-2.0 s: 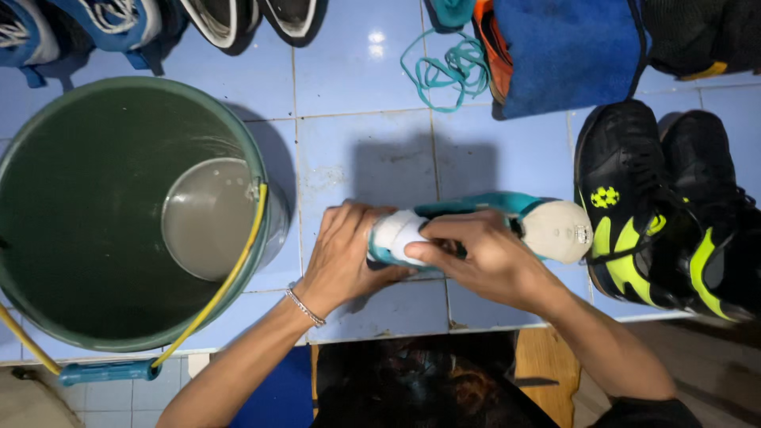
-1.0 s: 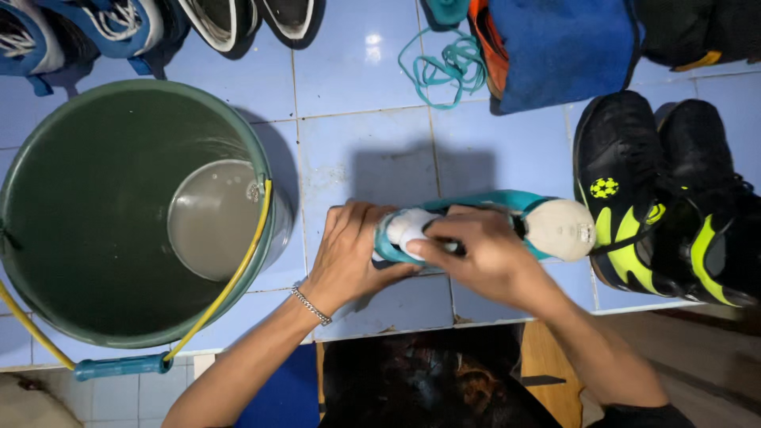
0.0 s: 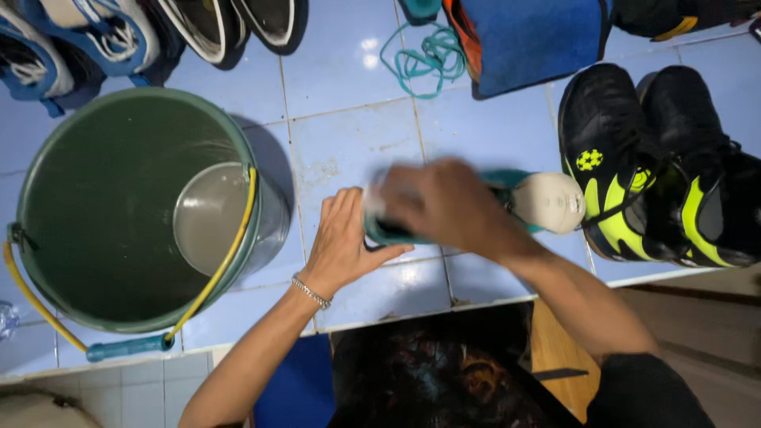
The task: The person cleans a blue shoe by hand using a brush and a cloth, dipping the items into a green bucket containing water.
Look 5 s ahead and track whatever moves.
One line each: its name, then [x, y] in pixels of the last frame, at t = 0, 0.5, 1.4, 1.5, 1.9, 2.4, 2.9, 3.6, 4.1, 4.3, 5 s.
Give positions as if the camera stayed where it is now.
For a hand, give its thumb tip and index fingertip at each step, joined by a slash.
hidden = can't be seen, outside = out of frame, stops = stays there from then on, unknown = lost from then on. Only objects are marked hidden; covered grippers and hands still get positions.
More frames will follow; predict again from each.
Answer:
teal shoe with cream tongue: [478, 204] [477, 203] [470, 201] [463, 197] [463, 199] [461, 198] [468, 200] [465, 203] [465, 201] [467, 197] [459, 207]
white scrub brush: [388, 197] [389, 222] [383, 198] [384, 218] [378, 216] [383, 220] [387, 214] [388, 199] [384, 190] [377, 218] [381, 180]
right hand: [385, 212]/[387, 201] [396, 242]/[421, 244] [378, 215]/[387, 206] [371, 239]/[384, 228] [379, 222]/[388, 236] [365, 253]/[391, 246] [373, 224]/[396, 233] [384, 214]/[398, 212] [380, 209]/[389, 210] [383, 224]/[388, 233] [385, 185]/[396, 183]

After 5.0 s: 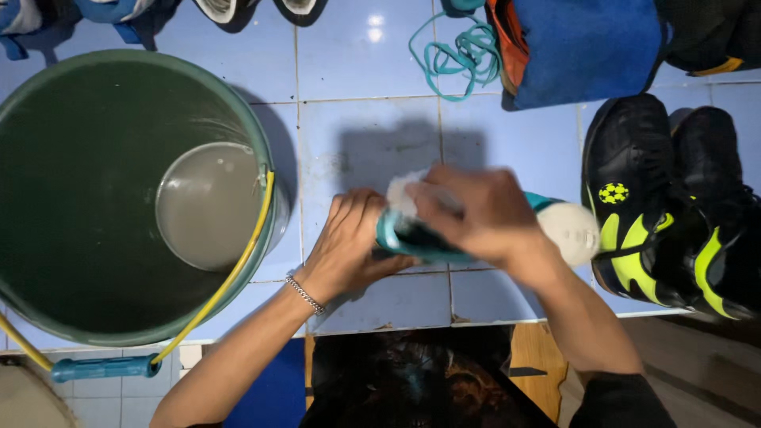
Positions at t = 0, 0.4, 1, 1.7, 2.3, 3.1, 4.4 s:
teal shoe with cream tongue: [483, 231] [487, 224] [486, 241] [488, 240] [492, 239] [485, 243] [476, 268]
white scrub brush: [411, 197] [402, 238] [442, 183] [427, 190] [406, 239] [401, 242] [416, 213]
left hand: [417, 266]/[391, 217] [411, 274]/[398, 215] [420, 275]/[403, 209] [419, 275]/[396, 217] [415, 271]/[402, 218] [402, 268]/[401, 218] [406, 272]/[402, 225]
right hand: [416, 204]/[426, 201] [411, 216]/[423, 224] [436, 226]/[434, 206] [434, 237]/[418, 223] [416, 299]/[423, 290] [428, 269]/[436, 259] [416, 265]/[434, 250]

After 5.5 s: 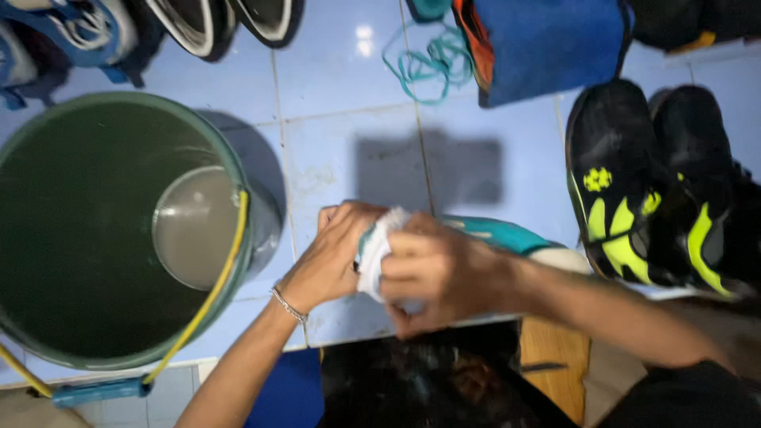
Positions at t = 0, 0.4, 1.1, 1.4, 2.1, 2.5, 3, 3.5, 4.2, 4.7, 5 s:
teal shoe with cream tongue: [468, 247] [471, 253] [470, 259] [469, 257] [469, 257] [465, 260] [462, 265] [459, 257] [460, 257] [473, 255] [462, 257]
white scrub brush: [383, 256] [391, 224] [393, 223] [387, 223] [382, 231] [387, 230] [394, 215] [409, 184] [438, 215] [443, 222] [476, 204]
left hand: [395, 275]/[387, 232] [397, 276]/[387, 228] [394, 276]/[388, 230] [383, 263]/[385, 231] [393, 275]/[385, 229] [392, 271]/[387, 225] [392, 275]/[387, 229] [398, 283]/[387, 230] [403, 283]/[397, 224] [408, 285]/[399, 226] [407, 293]/[396, 233]
right hand: [389, 319]/[405, 301] [384, 311]/[397, 300] [390, 276]/[408, 265] [378, 298]/[398, 288] [364, 262]/[380, 249] [379, 290]/[396, 279] [379, 291]/[390, 272] [391, 250]/[405, 232] [444, 240]/[448, 228] [418, 253]/[429, 254] [471, 205]/[503, 167]

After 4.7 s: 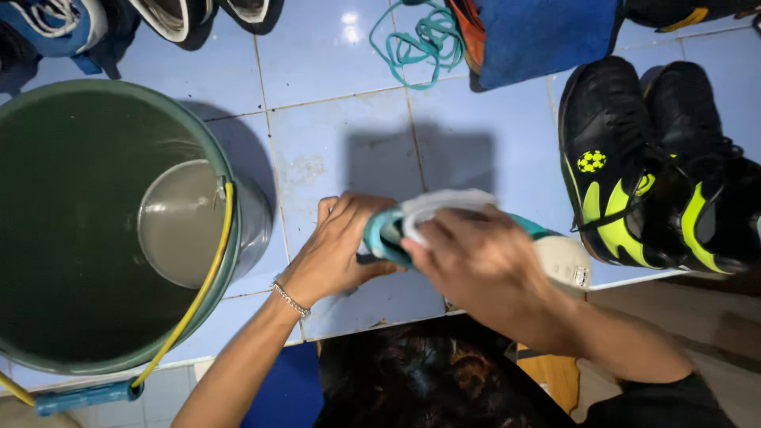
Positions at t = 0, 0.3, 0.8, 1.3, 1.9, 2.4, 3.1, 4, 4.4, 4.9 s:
teal shoe with cream tongue: [471, 243] [454, 248] [416, 216] [449, 213] [442, 189] [445, 182] [461, 185] [480, 183] [479, 191] [470, 178]
white scrub brush: [440, 209] [474, 189] [505, 174] [405, 245] [391, 198] [412, 186] [412, 215] [412, 216] [425, 199] [439, 186]
left hand: [405, 275]/[395, 215] [405, 283]/[392, 223] [378, 264]/[343, 213] [437, 297]/[373, 248] [423, 288]/[386, 251] [427, 283]/[388, 245] [415, 275]/[385, 236] [418, 276]/[394, 236] [421, 273]/[392, 232] [425, 276]/[392, 235]
right hand: [415, 242]/[427, 242] [469, 190]/[501, 149] [535, 187]/[538, 133] [428, 274]/[438, 232] [379, 242]/[378, 210] [398, 231]/[388, 200] [412, 247]/[408, 229] [404, 256]/[421, 250] [419, 209]/[424, 205] [409, 210]/[419, 199]

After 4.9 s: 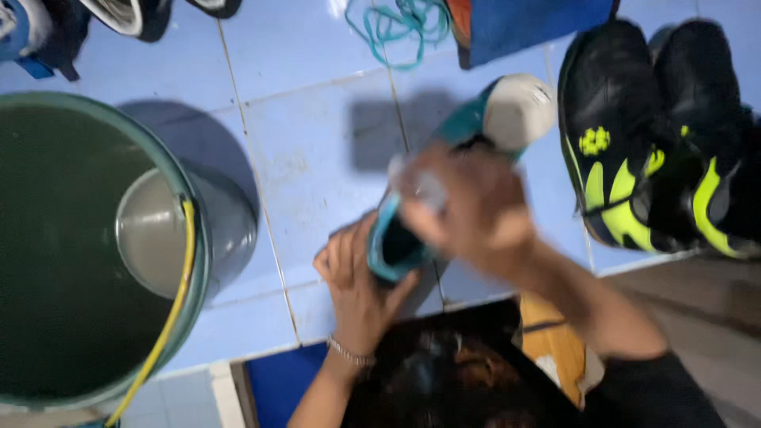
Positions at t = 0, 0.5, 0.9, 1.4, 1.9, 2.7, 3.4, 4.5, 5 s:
white scrub brush: [419, 188] [398, 202] [389, 208] [378, 247] [380, 244] [396, 205] [399, 200] [406, 170] [407, 177]
left hand: [414, 279]/[376, 237] [406, 273]/[380, 232] [410, 282]/[384, 248] [403, 269]/[379, 253] [412, 264]/[386, 227] [432, 274]/[386, 234] [415, 298]/[373, 267] [413, 289]/[395, 272] [404, 286]/[396, 281]
right hand: [387, 217]/[398, 203] [383, 226]/[393, 211] [393, 254]/[379, 215] [373, 258]/[370, 227] [378, 265]/[361, 237] [381, 228]/[366, 217] [380, 216]/[378, 192] [388, 212]/[380, 200] [381, 209]/[380, 194]

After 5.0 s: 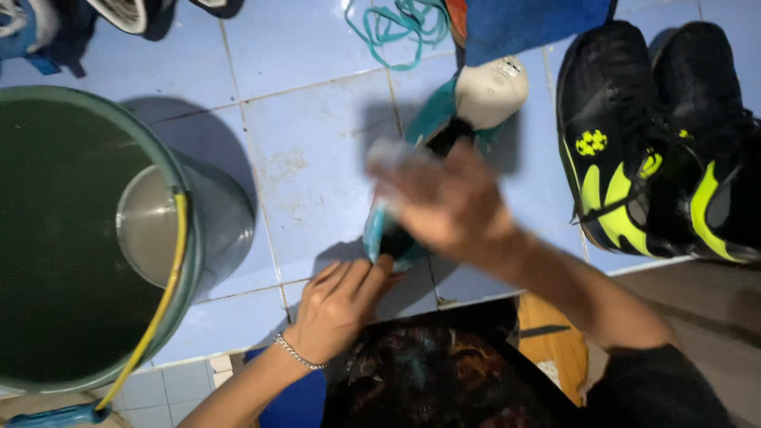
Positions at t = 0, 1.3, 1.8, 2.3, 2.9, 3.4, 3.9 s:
white scrub brush: [397, 171] [380, 220] [391, 193] [401, 167] [388, 208] [388, 213] [385, 213]
left hand: [395, 281]/[387, 275] [397, 285]/[387, 291] [405, 283]/[394, 278] [405, 283]/[394, 273] [405, 283]/[393, 275] [394, 285]/[386, 296] [403, 283]/[394, 278]
right hand: [372, 204]/[369, 188] [373, 227]/[371, 211] [402, 212]/[371, 212] [384, 204]/[379, 201] [388, 217]/[378, 224] [387, 225]/[374, 225] [384, 228]/[381, 228]

